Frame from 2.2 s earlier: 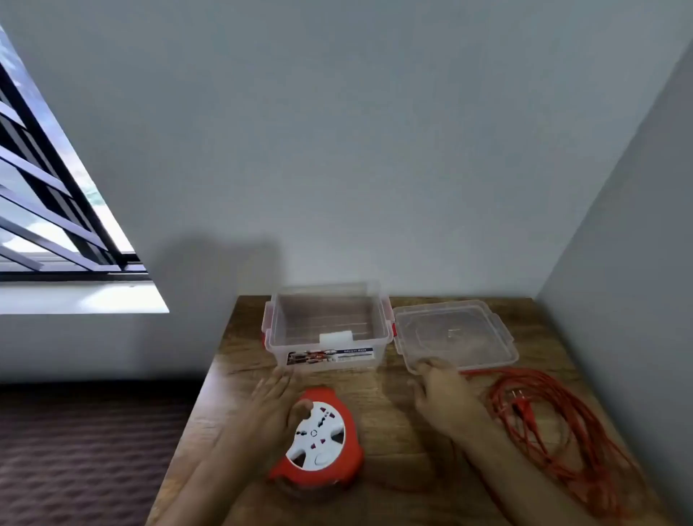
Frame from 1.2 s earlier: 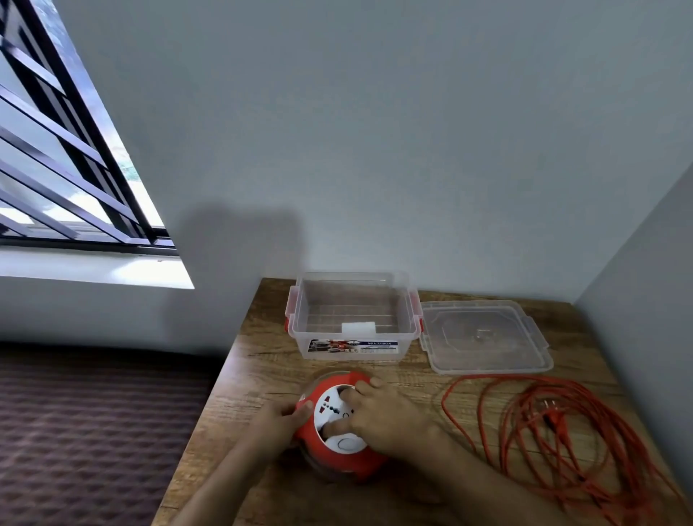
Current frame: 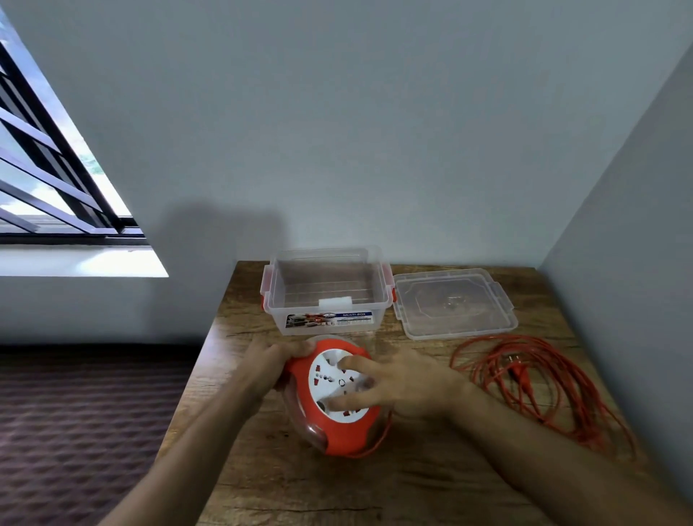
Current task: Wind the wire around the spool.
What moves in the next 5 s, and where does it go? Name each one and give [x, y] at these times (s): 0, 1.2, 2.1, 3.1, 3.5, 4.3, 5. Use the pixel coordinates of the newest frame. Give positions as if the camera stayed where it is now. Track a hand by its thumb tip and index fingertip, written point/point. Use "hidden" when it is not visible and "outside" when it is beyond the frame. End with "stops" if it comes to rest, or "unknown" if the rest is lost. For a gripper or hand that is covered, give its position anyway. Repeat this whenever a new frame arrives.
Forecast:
red and white cable spool: [337, 394] [337, 379] [339, 328] [319, 368] [336, 342] [327, 369] [321, 366]
red power cord with plug: [536, 390] [536, 390] [536, 390] [523, 424] [537, 375] [539, 385] [512, 411]
left hand: [314, 345]/[311, 349] [318, 332]/[309, 351] [314, 297]/[321, 300] [337, 305]/[324, 323] [325, 292]/[324, 308] [327, 309]/[314, 331] [341, 306]/[325, 321]
right hand: [374, 405]/[325, 394] [373, 395]/[326, 380] [322, 334]/[348, 298] [366, 366]/[318, 377] [338, 365]/[315, 320] [359, 393]/[325, 386] [352, 370]/[310, 373]

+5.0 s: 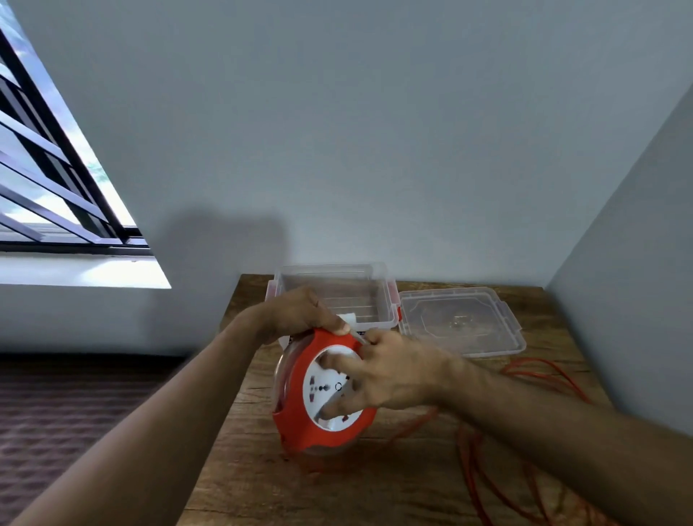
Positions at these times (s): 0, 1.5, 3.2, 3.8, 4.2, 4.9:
red and white cable spool: [325, 390] [322, 403] [322, 393] [352, 368] [351, 387] [337, 403]
red power cord with plug: [525, 445] [529, 454] [522, 446] [549, 429] [551, 434] [531, 469]
left hand: [347, 326]/[329, 341] [342, 336]/[333, 351] [341, 332]/[336, 344] [334, 330]/[338, 326] [330, 340]/[334, 354] [334, 337]/[329, 358]
right hand: [357, 393]/[313, 397] [346, 403]/[313, 419] [357, 395]/[317, 403] [341, 372]/[361, 330] [360, 397]/[348, 355] [386, 386]/[345, 405]

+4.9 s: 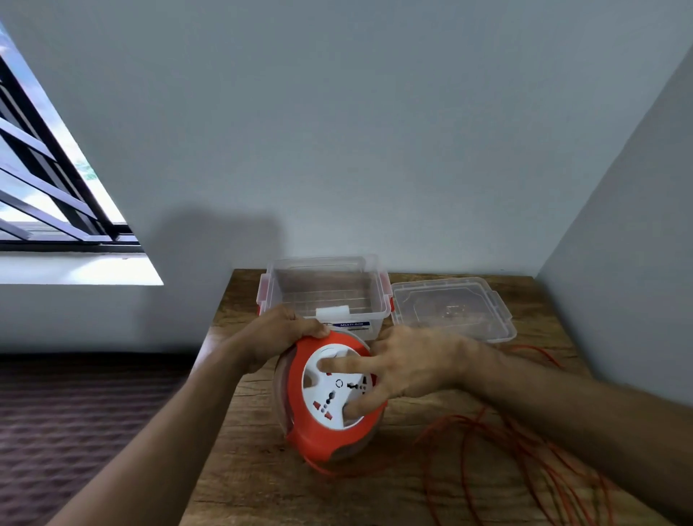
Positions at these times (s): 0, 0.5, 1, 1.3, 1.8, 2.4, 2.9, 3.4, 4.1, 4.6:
red and white cable spool: [330, 392] [323, 365] [328, 363] [343, 366] [338, 362] [344, 363] [346, 367] [343, 358] [346, 361] [347, 354]
red power cord with plug: [520, 450] [531, 399] [539, 399] [538, 413] [538, 401] [537, 413] [528, 413] [528, 411] [527, 415] [524, 411]
left hand: [327, 327]/[322, 348] [307, 308]/[307, 331] [309, 310]/[307, 331] [318, 325]/[325, 331] [311, 319]/[317, 331] [321, 326]/[326, 328] [317, 340]/[326, 343] [316, 324]/[322, 327] [319, 326]/[325, 332] [320, 316]/[323, 319]
right hand: [379, 374]/[339, 393] [371, 379]/[341, 375] [358, 391]/[330, 378] [328, 373]/[318, 352] [355, 384]/[336, 349] [338, 384]/[334, 331] [350, 365]/[355, 330] [346, 373]/[327, 331] [365, 375]/[345, 341] [347, 373]/[334, 325]

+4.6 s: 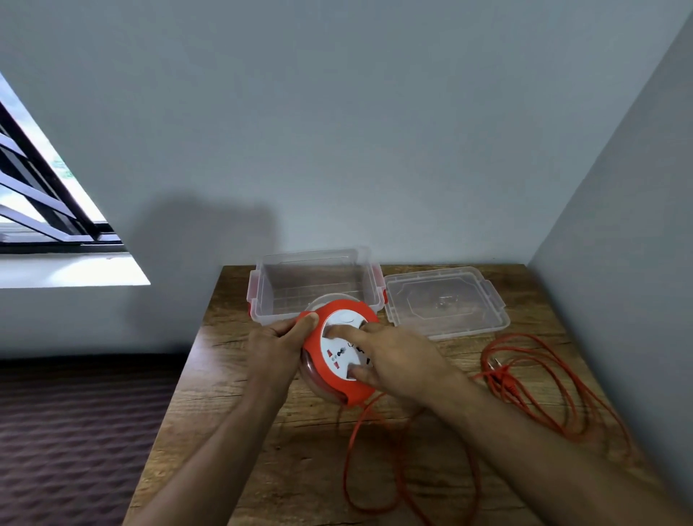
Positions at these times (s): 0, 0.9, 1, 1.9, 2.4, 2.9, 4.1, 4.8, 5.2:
red and white cable spool: [341, 350] [328, 310] [312, 301] [322, 316] [338, 310] [336, 331] [335, 352] [340, 351] [343, 347]
red power cord with plug: [520, 401] [522, 399] [524, 398] [521, 383] [524, 383] [530, 378] [539, 383] [540, 388] [540, 391]
left hand: [312, 313]/[315, 315] [288, 289]/[297, 298] [266, 283]/[274, 290] [287, 285]/[298, 294] [311, 281]/[318, 286] [309, 291]/[316, 305] [312, 303]/[317, 318] [319, 303]/[322, 319] [319, 309]/[321, 311]
right hand: [342, 369]/[327, 321] [370, 407]/[367, 401] [398, 418]/[387, 419] [331, 336]/[309, 297] [322, 303]/[350, 284] [357, 344]/[330, 332] [372, 370]/[338, 341] [336, 371]/[328, 316] [344, 336]/[364, 316]

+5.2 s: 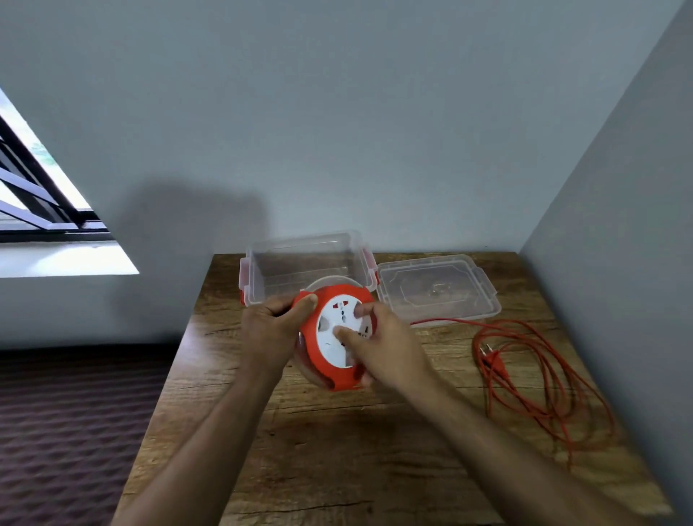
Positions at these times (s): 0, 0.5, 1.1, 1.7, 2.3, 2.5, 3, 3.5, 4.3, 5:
red and white cable spool: [337, 333] [328, 353] [329, 319] [329, 329] [350, 325] [344, 329] [342, 337] [331, 314] [320, 334] [346, 330]
red power cord with plug: [531, 374] [523, 406] [518, 367] [535, 371] [534, 378] [532, 378] [518, 400] [526, 371] [520, 362] [532, 377]
left hand: [312, 296]/[315, 298] [319, 294]/[319, 309] [311, 277]/[315, 277] [305, 286]/[311, 298] [331, 290]/[331, 292] [318, 292]/[322, 298] [325, 286]/[328, 302] [316, 272]/[316, 272] [305, 283]/[308, 296] [311, 295]/[320, 307]
right hand: [338, 323]/[357, 303] [366, 357]/[326, 362] [313, 316]/[343, 291] [349, 360]/[313, 316] [340, 307]/[352, 318] [348, 309]/[357, 321] [373, 348]/[333, 343] [318, 308]/[343, 287] [332, 355]/[308, 315] [350, 318]/[365, 307]

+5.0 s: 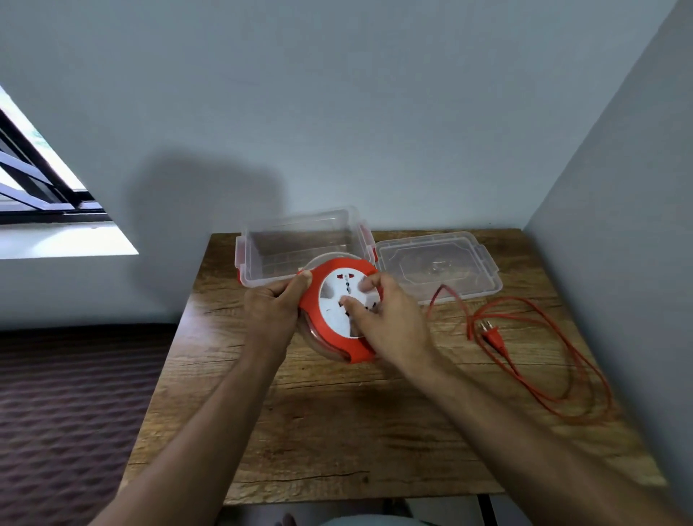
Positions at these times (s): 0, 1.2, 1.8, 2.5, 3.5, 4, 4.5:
red and white cable spool: [341, 307] [354, 315] [356, 334] [369, 320] [360, 321] [366, 318] [374, 329]
red power cord with plug: [528, 352] [538, 356] [546, 351] [530, 361] [531, 351] [528, 354] [528, 361]
left hand: [305, 272]/[315, 284] [332, 284]/[335, 291] [337, 282]/[342, 296] [352, 277]/[358, 277] [353, 271]/[357, 286] [356, 275]/[357, 276] [368, 280]/[368, 289]
right hand: [344, 294]/[361, 284] [366, 302]/[363, 316] [384, 358]/[342, 338] [377, 300]/[375, 319] [376, 346]/[351, 312] [373, 311]/[390, 307] [399, 362]/[373, 334]

